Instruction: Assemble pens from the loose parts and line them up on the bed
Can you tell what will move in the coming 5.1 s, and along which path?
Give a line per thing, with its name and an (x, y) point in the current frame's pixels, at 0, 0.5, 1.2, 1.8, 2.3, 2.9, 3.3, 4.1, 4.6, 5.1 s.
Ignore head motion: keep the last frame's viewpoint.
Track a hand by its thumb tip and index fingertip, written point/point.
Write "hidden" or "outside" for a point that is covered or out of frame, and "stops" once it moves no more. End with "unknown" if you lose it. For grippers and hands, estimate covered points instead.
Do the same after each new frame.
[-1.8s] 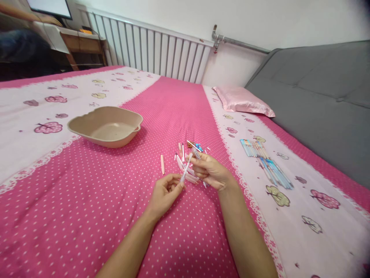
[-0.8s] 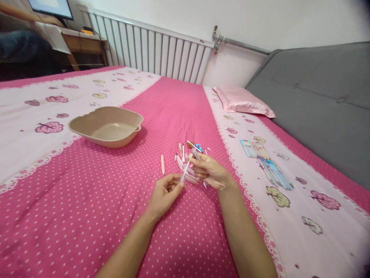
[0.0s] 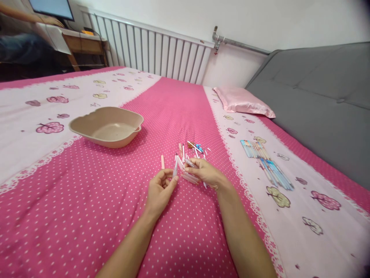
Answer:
lilac pen grip section with white refill: (175, 170) (176, 170) (169, 167) (169, 166) (167, 168) (162, 167) (162, 167) (162, 167) (165, 167) (182, 178)
lilac pen barrel: (191, 163) (193, 161) (188, 170) (180, 173) (181, 174) (183, 171) (183, 171) (183, 171) (178, 173) (193, 157)
left hand: (179, 177)/(177, 174) (180, 178)/(178, 176) (174, 175)/(173, 171) (174, 174)/(173, 169) (175, 175)/(176, 173) (173, 172)/(173, 171) (173, 172)/(173, 171) (174, 173)/(173, 172) (175, 174)/(175, 168) (186, 184)/(192, 180)
right hand: (182, 171)/(185, 170) (185, 170)/(185, 165) (182, 177)/(186, 182) (178, 176)/(176, 177) (180, 176)/(178, 177) (196, 172)/(195, 170) (195, 173)/(196, 171) (191, 175)/(193, 166) (180, 174)/(181, 182) (193, 156)/(187, 157)

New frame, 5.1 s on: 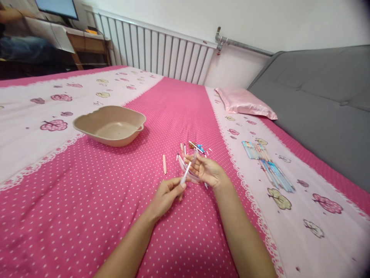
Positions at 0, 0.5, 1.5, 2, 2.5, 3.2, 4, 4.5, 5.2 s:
lilac pen barrel: (195, 157) (194, 157) (200, 154) (200, 154) (196, 155) (196, 157) (206, 152) (207, 151) (199, 155)
right hand: (195, 156)/(189, 156) (193, 155)/(192, 156) (197, 156)/(197, 158) (197, 158)/(194, 155) (190, 162)/(191, 162) (186, 167)/(191, 168) (198, 151)/(198, 155) (200, 150)/(201, 154) (191, 161)/(190, 157)

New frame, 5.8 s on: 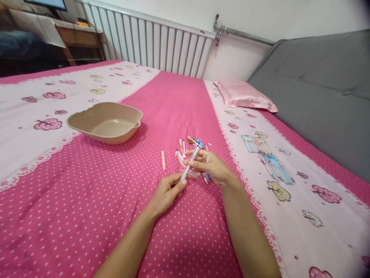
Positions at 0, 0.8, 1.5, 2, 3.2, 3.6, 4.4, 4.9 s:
right hand: (186, 163)/(185, 155) (188, 166)/(185, 156) (186, 166)/(184, 158) (189, 168)/(185, 157) (188, 169)/(183, 156) (188, 168)/(183, 157) (187, 169)/(182, 155) (184, 171)/(182, 157)

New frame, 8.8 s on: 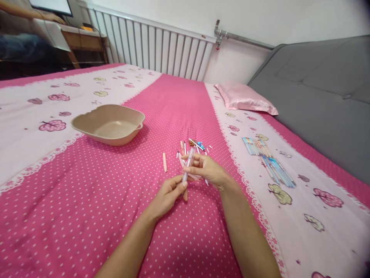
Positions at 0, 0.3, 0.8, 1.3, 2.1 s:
left hand: (188, 182)/(195, 181) (189, 182)/(195, 181) (188, 181)/(194, 181) (189, 181)/(193, 187) (185, 180)/(182, 191)

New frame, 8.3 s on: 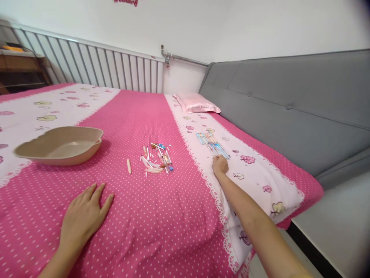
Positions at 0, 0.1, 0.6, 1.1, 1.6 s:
right hand: (214, 157)/(217, 158) (214, 157)/(217, 158) (214, 158)/(216, 158) (212, 161)/(218, 160) (223, 212)/(228, 196)

